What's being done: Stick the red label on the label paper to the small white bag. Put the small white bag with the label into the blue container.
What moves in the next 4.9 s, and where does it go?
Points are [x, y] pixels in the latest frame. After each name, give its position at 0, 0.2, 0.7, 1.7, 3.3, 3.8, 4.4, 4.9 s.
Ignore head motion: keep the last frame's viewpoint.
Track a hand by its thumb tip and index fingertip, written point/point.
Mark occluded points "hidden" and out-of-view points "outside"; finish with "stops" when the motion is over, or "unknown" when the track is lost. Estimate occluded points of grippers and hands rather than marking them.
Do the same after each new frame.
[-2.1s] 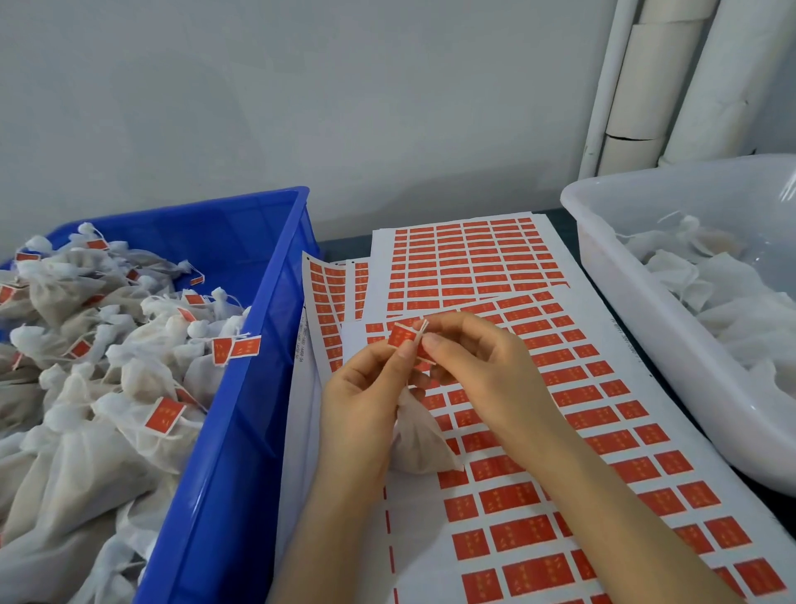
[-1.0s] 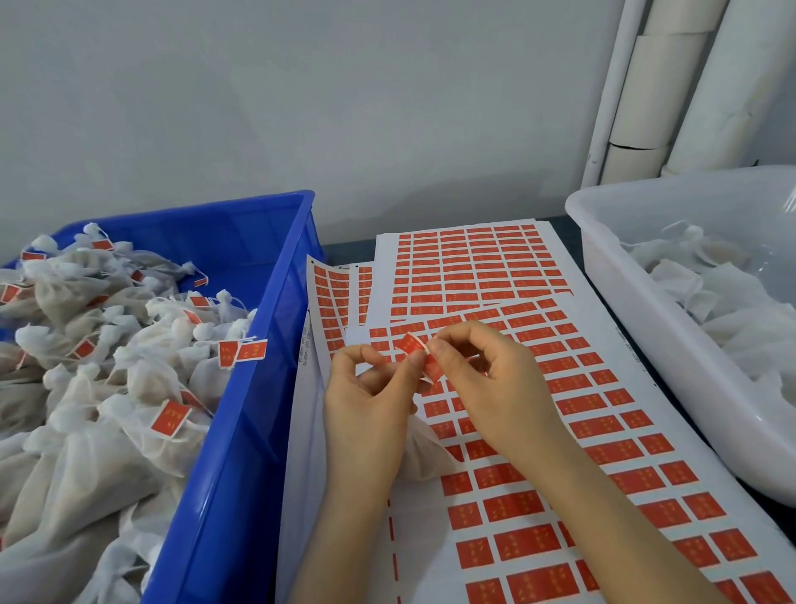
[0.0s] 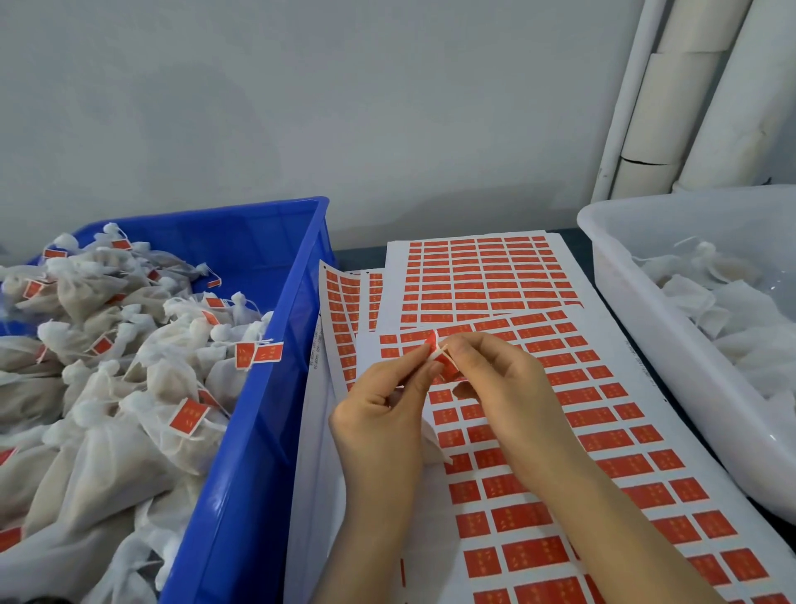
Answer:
small white bag: [432, 446] [428, 445] [435, 449] [429, 451] [350, 367] outside hidden hidden
red label: [439, 352] [429, 342] [434, 344] [429, 348] [375, 240] outside hidden hidden
small white bag: [689, 296] [689, 296] [689, 296] [689, 296] hidden hidden hidden [662, 294]
left hand: [434, 366]/[427, 338] [421, 362]/[415, 339] [421, 357]/[427, 341] [413, 351]/[416, 345] [358, 355]/[396, 365] [357, 357]/[406, 372] [367, 353]/[406, 367] [377, 354]/[412, 371]
right hand: [449, 335]/[434, 339] [423, 354]/[432, 326] [438, 345]/[452, 323] [460, 332]/[470, 324] [374, 241]/[372, 256] outside [550, 225]/[537, 228] [661, 296]/[663, 293]

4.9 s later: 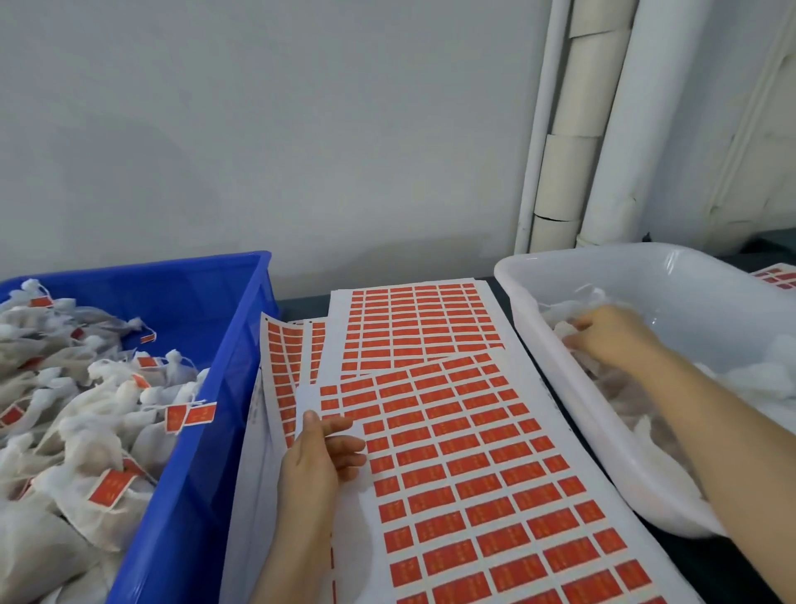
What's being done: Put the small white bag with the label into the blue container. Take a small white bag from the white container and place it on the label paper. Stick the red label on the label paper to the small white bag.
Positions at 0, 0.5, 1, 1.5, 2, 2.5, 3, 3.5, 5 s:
small white bag: [567, 334] [568, 294] [368, 434] [387, 425] [363, 420] [368, 440] [381, 449] [399, 483] [355, 447]
left hand: [313, 405]/[349, 419] [323, 409]/[350, 420] [340, 392]/[340, 373] [420, 427]/[372, 369] [363, 404]/[353, 398] [402, 420]/[391, 431] [413, 429]/[414, 431] [401, 432]/[408, 434] [369, 437]/[370, 416]
right hand: [563, 337]/[565, 334] [574, 245]/[572, 259] [355, 378]/[349, 384] [375, 376]/[373, 382] [394, 391]/[393, 393] [400, 387]/[395, 392] [415, 370]/[416, 378] [419, 361]/[406, 370] [362, 451]/[357, 446]

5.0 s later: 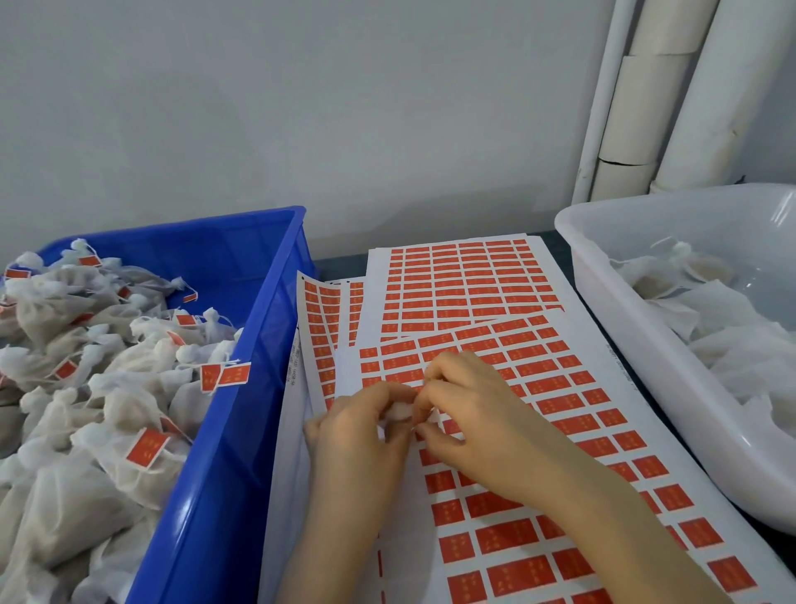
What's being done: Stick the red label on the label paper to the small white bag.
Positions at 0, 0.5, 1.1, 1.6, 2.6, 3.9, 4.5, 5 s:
small white bag: [399, 416] [394, 415] [401, 415] [390, 427] [431, 431] [423, 451] [425, 463] [423, 468]
left hand: [414, 405]/[415, 382] [377, 376]/[363, 378] [382, 381]/[388, 381] [366, 386]/[374, 396] [409, 387]/[423, 385] [415, 381]/[433, 388] [421, 385]/[427, 390] [418, 387]/[428, 394]
right hand: [407, 419]/[401, 414] [393, 410]/[395, 404] [393, 422]/[392, 415] [398, 424]/[405, 419] [426, 403]/[422, 389] [414, 398]/[415, 390] [415, 395]/[422, 406] [449, 347]/[445, 352]

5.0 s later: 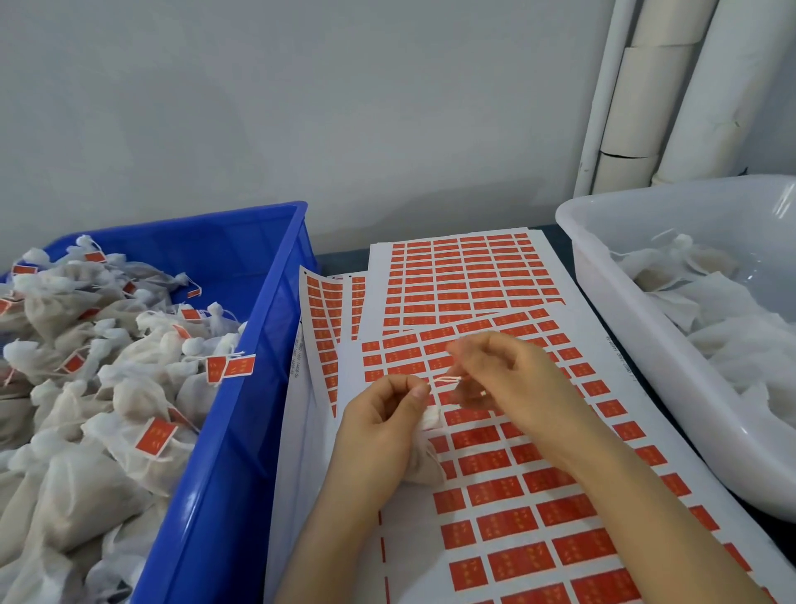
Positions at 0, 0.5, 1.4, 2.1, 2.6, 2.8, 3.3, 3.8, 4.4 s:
small white bag: [424, 457] [431, 447] [434, 438] [433, 499] [433, 509] [439, 509] [437, 517] [434, 506] [406, 479]
left hand: [419, 377]/[430, 385] [412, 366]/[431, 356] [445, 383]/[441, 384] [456, 379]/[466, 388] [454, 401]/[475, 413] [456, 401]/[460, 389] [451, 397]/[460, 412] [451, 394]/[459, 409] [364, 374]/[368, 381]
right hand: [450, 337]/[446, 343] [436, 356]/[432, 365] [474, 332]/[457, 348] [453, 342]/[444, 345] [447, 348]/[449, 358] [438, 355]/[441, 361] [503, 313]/[465, 329] [441, 380]/[421, 376] [402, 389]/[419, 338]

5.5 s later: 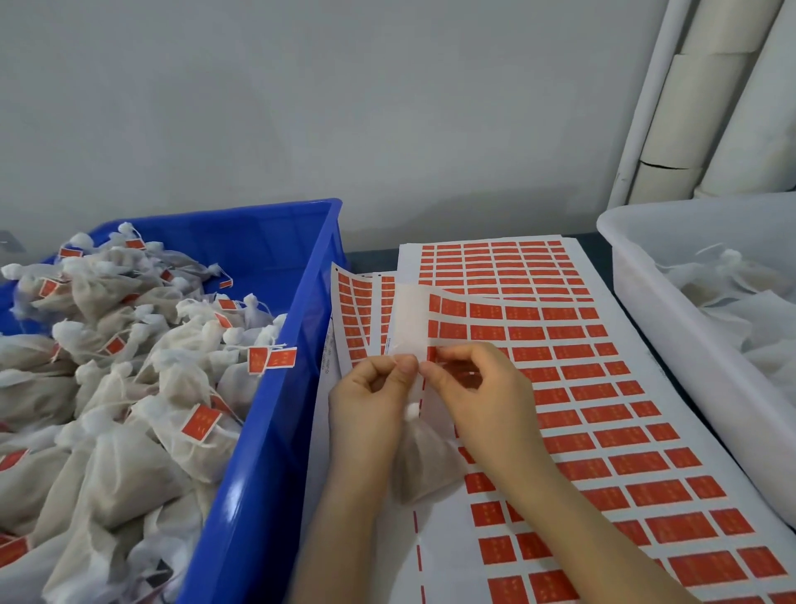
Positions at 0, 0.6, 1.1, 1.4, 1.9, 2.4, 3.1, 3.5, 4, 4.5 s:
red label: [438, 355] [448, 357] [447, 357] [447, 357] [460, 359] [505, 334] [489, 327] [470, 345] [451, 353] [450, 358]
sheet of red labels: [570, 446] [577, 449] [577, 451] [576, 452] [577, 451] [578, 460] stops
left hand: [404, 351]/[408, 352] [415, 352]/[415, 357] [418, 354]/[417, 355] [416, 351]/[417, 356] [395, 353]/[396, 356] [394, 357]/[394, 360] [405, 345]/[407, 326] [409, 345]/[417, 336] [431, 350]/[443, 339] [436, 354]/[451, 342]
right hand: [416, 362]/[430, 343] [435, 358]/[440, 351] [439, 362]/[441, 357] [435, 365]/[439, 353] [467, 353]/[470, 357] [523, 327]/[508, 339] [493, 331]/[496, 327] [482, 339]/[475, 326] [460, 350]/[459, 335] [456, 356]/[456, 341]

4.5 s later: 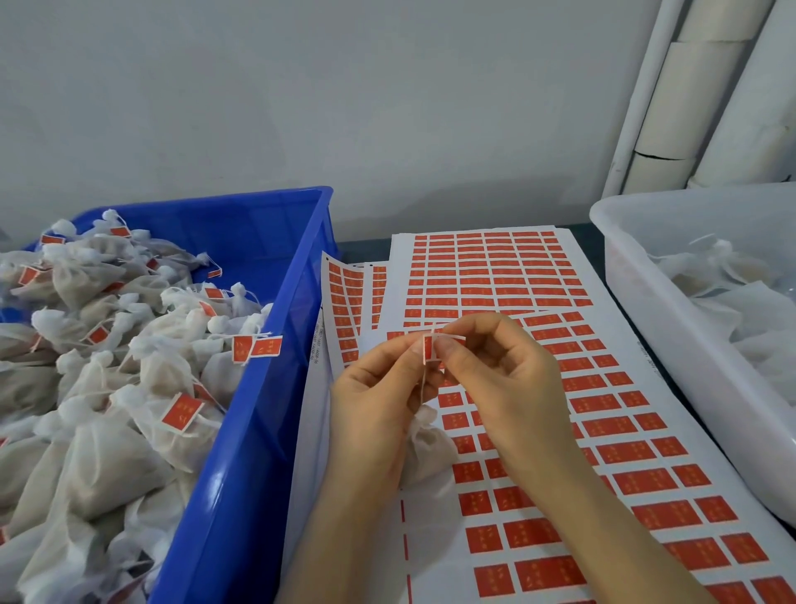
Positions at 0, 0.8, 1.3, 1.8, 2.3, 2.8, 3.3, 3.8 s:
left hand: [424, 342]/[439, 330] [457, 358]/[454, 329] [441, 353]/[452, 345] [441, 353]/[409, 342] [435, 359]/[427, 325] [418, 343]/[421, 330] [420, 342]/[427, 331] [414, 336]/[423, 340]
right hand: [443, 344]/[443, 328] [444, 334]/[454, 329] [444, 335]/[447, 332] [446, 332]/[446, 341] [444, 330]/[439, 344] [433, 339]/[460, 303] [440, 335]/[471, 292] [438, 333]/[439, 321]

